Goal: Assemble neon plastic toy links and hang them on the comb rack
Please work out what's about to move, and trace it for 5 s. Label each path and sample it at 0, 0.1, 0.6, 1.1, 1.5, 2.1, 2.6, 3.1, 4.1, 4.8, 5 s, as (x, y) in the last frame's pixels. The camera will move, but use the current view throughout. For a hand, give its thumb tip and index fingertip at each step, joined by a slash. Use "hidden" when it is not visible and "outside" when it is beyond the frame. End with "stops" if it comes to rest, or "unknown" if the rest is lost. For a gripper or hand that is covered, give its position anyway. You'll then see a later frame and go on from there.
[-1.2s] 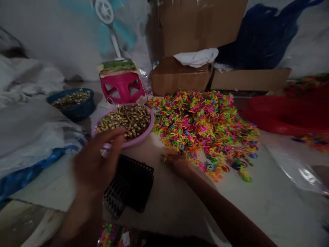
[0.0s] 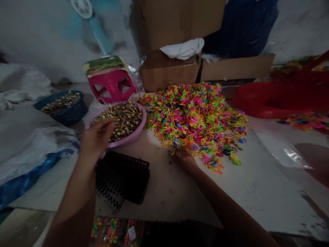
yellow plastic toy link: (171, 153) (173, 152) (188, 167) (203, 168) (211, 177) (207, 174) (206, 177) (204, 176) (234, 175) (234, 175) hidden
small bunch of striped sticks: hidden hidden hidden (131, 127) (182, 172) (176, 173) (186, 179) (185, 180) (172, 160) (177, 164) (184, 166)
green plastic toy link: hidden hidden (191, 159) (191, 159) (191, 159) (191, 159) (191, 159) (191, 159) (193, 160) (194, 166) (210, 170)
left hand: (112, 126)/(111, 121) (114, 129)/(113, 127) (123, 130)/(125, 129) (137, 130)/(141, 134) (193, 175)/(191, 176) (182, 172)/(182, 170) (193, 184)/(192, 180) (193, 185)/(190, 173) (179, 160)/(175, 162) (188, 165)/(183, 164) (194, 170)/(189, 166)
right hand: (175, 155)/(171, 153) (176, 155)/(173, 154) (191, 171)/(185, 168) (201, 167)/(200, 175) (204, 170)/(206, 178) (202, 167)/(205, 177) (201, 169)/(204, 177) (201, 170)/(204, 178) (190, 161)/(187, 154) (192, 169)/(190, 171) (201, 163)/(201, 172)

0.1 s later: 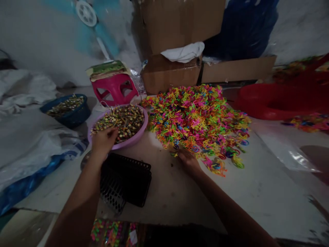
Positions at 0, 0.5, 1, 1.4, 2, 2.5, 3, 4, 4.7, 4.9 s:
yellow plastic toy link: (175, 154) (190, 170) (205, 171) (213, 180) (209, 178) (208, 181) (207, 180) (236, 179) (236, 179) hidden
small bunch of striped sticks: hidden hidden (133, 130) (184, 175) (178, 176) (188, 183) (188, 183) (174, 163) (179, 167) (186, 170)
green plastic toy link: hidden (193, 162) (193, 162) (193, 162) (193, 162) (193, 162) (193, 162) (195, 163) (196, 169) (212, 173)
left hand: (116, 131)/(116, 130) (125, 132)/(127, 132) (139, 133)/(143, 137) (196, 179)/(193, 179) (184, 176)/(184, 173) (195, 188)/(194, 184) (196, 189)/(193, 176) (180, 163)/(177, 165) (190, 169)/(185, 167) (196, 173)/(191, 169)
right hand: (178, 158)/(175, 157) (193, 174)/(188, 171) (203, 171)/(203, 179) (206, 173)/(209, 182) (205, 170)/(207, 180) (203, 173)/(207, 181) (203, 174)/(207, 181) (192, 164)/(189, 157) (194, 172)/(193, 174) (203, 166)/(203, 175)

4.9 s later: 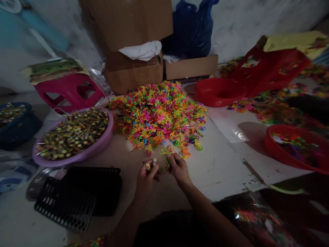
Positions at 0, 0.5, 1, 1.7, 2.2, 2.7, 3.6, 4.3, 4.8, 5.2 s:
small bunch of striped sticks: (151, 164) (147, 173) (149, 184) (143, 169) (151, 169) (156, 171) hidden hidden hidden hidden
green plastic toy link: (168, 161) (160, 167) (158, 173) (170, 153) (170, 153) (170, 153) hidden hidden hidden hidden
pink and green toy link: hidden hidden hidden (160, 170) (165, 170) (161, 171) (160, 172) (193, 167) stops
left hand: (159, 165)/(157, 162) (158, 172)/(162, 174) (161, 183)/(156, 197) (145, 171)/(146, 170) (152, 171)/(155, 167) (158, 173)/(159, 183) (163, 181)/(166, 190) (98, 129)/(92, 136) unknown
right hand: (164, 157)/(167, 165) (162, 162)/(166, 170) (161, 168)/(167, 177) (158, 169)/(160, 169) (163, 162)/(164, 165) (158, 165)/(164, 174) (159, 167)/(166, 177) (190, 179)/(184, 174) (194, 161)/(187, 156) unknown

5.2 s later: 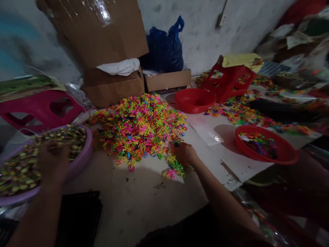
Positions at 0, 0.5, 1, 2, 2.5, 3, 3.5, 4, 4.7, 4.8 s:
bunch of yellow-capped striped sticks: (54, 148) (138, 184) (123, 186) (121, 191) (119, 201) (130, 190) (131, 193) (132, 196) (130, 198) (128, 197)
left hand: (82, 147)/(74, 147) (140, 182)/(138, 177) (129, 182)/(128, 179) (124, 187)/(122, 185) (132, 198)/(130, 198) (138, 189)/(136, 184) (140, 193)/(141, 188) (145, 196)/(141, 192) (140, 196)/(137, 195) (140, 194)/(136, 196)

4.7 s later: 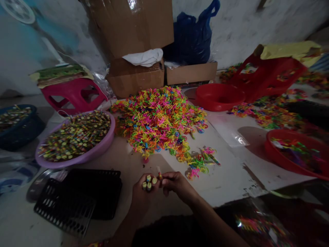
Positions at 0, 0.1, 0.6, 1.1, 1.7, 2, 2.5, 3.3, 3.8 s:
bunch of yellow-capped striped sticks: (149, 183) (148, 181) (151, 181) (146, 177) (152, 175) (148, 178) (155, 177) (153, 181) (147, 179)
orange plastic toy link: hidden hidden hidden hidden hidden (166, 163) (168, 169) (167, 174) (187, 156)
left hand: (159, 182)/(155, 181) (159, 181)/(155, 181) (156, 175)/(158, 180) (155, 178)/(157, 180) (160, 177)/(158, 177) (157, 178)/(156, 179) (162, 177)/(160, 176) (162, 182)/(163, 182) (159, 178)/(156, 180)
right hand: (161, 182)/(159, 184) (162, 182)/(160, 186) (159, 181)/(152, 176) (159, 179)/(159, 183) (179, 155)/(180, 151) (174, 166)/(171, 166) (170, 164)/(171, 171) (169, 171)/(174, 181) (185, 158)/(187, 160)

